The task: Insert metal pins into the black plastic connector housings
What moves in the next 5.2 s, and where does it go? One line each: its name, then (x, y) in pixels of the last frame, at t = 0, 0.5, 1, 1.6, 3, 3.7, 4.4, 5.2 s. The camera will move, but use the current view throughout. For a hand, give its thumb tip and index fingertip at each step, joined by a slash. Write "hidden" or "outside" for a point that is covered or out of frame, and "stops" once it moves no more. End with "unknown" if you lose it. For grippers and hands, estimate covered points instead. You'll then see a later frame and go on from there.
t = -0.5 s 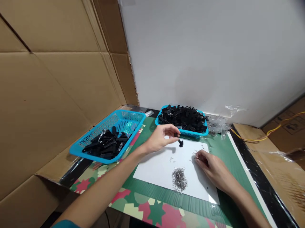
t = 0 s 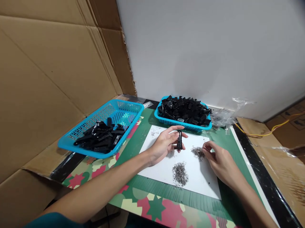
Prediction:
black plastic connector housing: (180, 141) (179, 143) (179, 144) (179, 156) (181, 142) (178, 142) (189, 152) (188, 153)
left hand: (181, 133)/(184, 129) (183, 135)/(186, 135) (184, 136)/(186, 136) (192, 146)/(193, 148) (189, 151)/(187, 133) (186, 143)/(191, 137) (183, 151)/(189, 145) (187, 154)/(191, 153)
right hand: (202, 148)/(204, 152) (202, 148)/(203, 154) (198, 148)/(198, 150) (201, 149)/(200, 149) (199, 150)/(199, 152) (197, 149)/(197, 151) (197, 151)/(197, 153) (196, 149)/(195, 151)

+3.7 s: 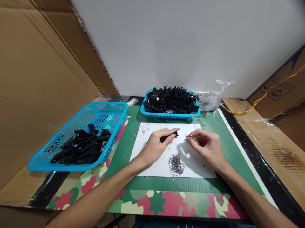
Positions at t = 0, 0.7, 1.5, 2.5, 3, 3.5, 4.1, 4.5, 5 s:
black plastic connector housing: (169, 137) (181, 143) (181, 145) stops
left hand: (176, 136)/(181, 128) (175, 144)/(180, 136) (179, 147)/(183, 144) (182, 150)/(184, 148) (182, 153)/(185, 151) (176, 146)/(181, 147) (178, 151)/(182, 150) (177, 150)/(181, 150) (179, 147)/(181, 146)
right hand: (188, 139)/(188, 141) (189, 141)/(189, 143) (187, 140)/(187, 142) (190, 145)/(189, 147) (190, 145)/(191, 149) (189, 144)/(188, 148) (196, 132)/(197, 136) (189, 136)/(192, 141) (191, 134)/(193, 138)

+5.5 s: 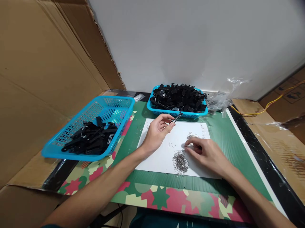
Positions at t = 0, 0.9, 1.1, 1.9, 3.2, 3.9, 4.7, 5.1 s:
black plastic connector housing: (176, 118) (181, 123) (181, 123) (187, 129) (187, 138) (189, 133) (189, 132) (190, 135)
thin metal rod: (189, 145) (191, 145) (193, 144) hidden hidden hidden hidden (195, 151)
left hand: (176, 124)/(174, 120) (181, 130)/(181, 129) (181, 130)/(182, 130) (184, 136)/(187, 139) (188, 140)/(185, 147) (186, 140)/(187, 144) (187, 142)/(184, 132) (187, 143)/(189, 133)
right hand: (188, 147)/(186, 148) (186, 150)/(189, 153) (189, 150)/(191, 153) (192, 143)/(192, 147) (191, 142)/(187, 141) (192, 145)/(189, 145) (196, 144)/(193, 150) (195, 145)/(191, 150)

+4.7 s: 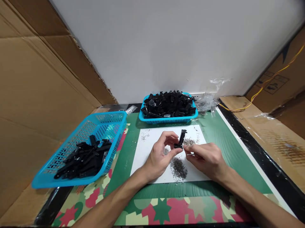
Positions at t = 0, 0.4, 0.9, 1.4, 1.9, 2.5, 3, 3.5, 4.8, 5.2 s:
black plastic connector housing: (182, 139) (183, 141) (187, 141) (188, 142) (184, 143) (177, 138) (172, 133) (173, 131) (182, 139) (180, 137)
thin metal rod: hidden (190, 157) hidden hidden hidden hidden (190, 144) (186, 152) hidden hidden
left hand: (181, 149)/(177, 139) (181, 150)/(182, 139) (182, 145)/(181, 143) (181, 145)/(181, 143) (178, 148)/(177, 146) (173, 141)/(169, 144) (172, 133)/(168, 133) (177, 137)/(176, 139) (185, 148)/(184, 152) (184, 146)/(181, 150)
right hand: (190, 149)/(188, 156) (189, 150)/(187, 156) (187, 151)/(184, 149) (190, 149)/(184, 149) (191, 153)/(181, 154) (187, 151)/(178, 151) (190, 147)/(189, 150) (185, 154)/(184, 155) (187, 150)/(186, 151) (185, 148)/(184, 150)

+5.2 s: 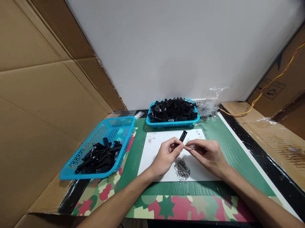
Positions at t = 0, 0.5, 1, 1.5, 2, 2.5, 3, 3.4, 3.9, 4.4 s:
black plastic connector housing: (183, 137) (180, 136) (178, 135) (178, 134) (182, 139) (185, 139) (186, 140) (188, 144) (186, 149) (185, 151)
thin metal rod: hidden hidden hidden (193, 148) (191, 155) (190, 156) (187, 157) hidden hidden hidden
left hand: (186, 145)/(184, 149) (185, 145)/(185, 148) (184, 144)/(183, 147) (182, 143)/(177, 137) (187, 148)/(186, 140) (186, 149)/(187, 139) (187, 149)/(191, 141) (183, 146)/(191, 149) (187, 154)/(187, 145) (185, 155)/(185, 150)
right hand: (188, 148)/(186, 149) (190, 148)/(186, 148) (186, 146)/(184, 148) (193, 147)/(189, 147) (193, 149)/(186, 151) (191, 150)/(186, 151) (189, 152)/(186, 154) (188, 151)/(184, 151) (190, 151)/(186, 153) (193, 144)/(188, 145)

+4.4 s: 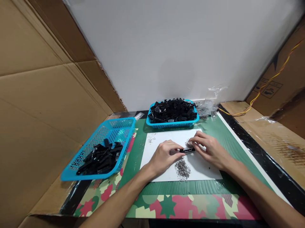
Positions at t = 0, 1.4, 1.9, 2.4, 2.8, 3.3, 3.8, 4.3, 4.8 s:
black plastic connector housing: (185, 151) (184, 154) (183, 139) (178, 137) (178, 135) (179, 136) (180, 139) (183, 137) (169, 117)
left hand: (185, 155)/(185, 150) (184, 156)/(184, 157) (178, 142)/(177, 139) (174, 137)/(174, 134) (172, 135)/(172, 132) (174, 137)/(173, 136) (175, 138)/(175, 133) (177, 139)/(177, 135) (165, 120)/(164, 116)
right hand: (193, 143)/(188, 145) (183, 148)/(187, 151) (204, 127)/(200, 128) (187, 136)/(184, 138) (187, 137)/(184, 135) (189, 138)/(185, 134) (191, 142)/(187, 140) (193, 141)/(189, 138) (201, 132)/(198, 132)

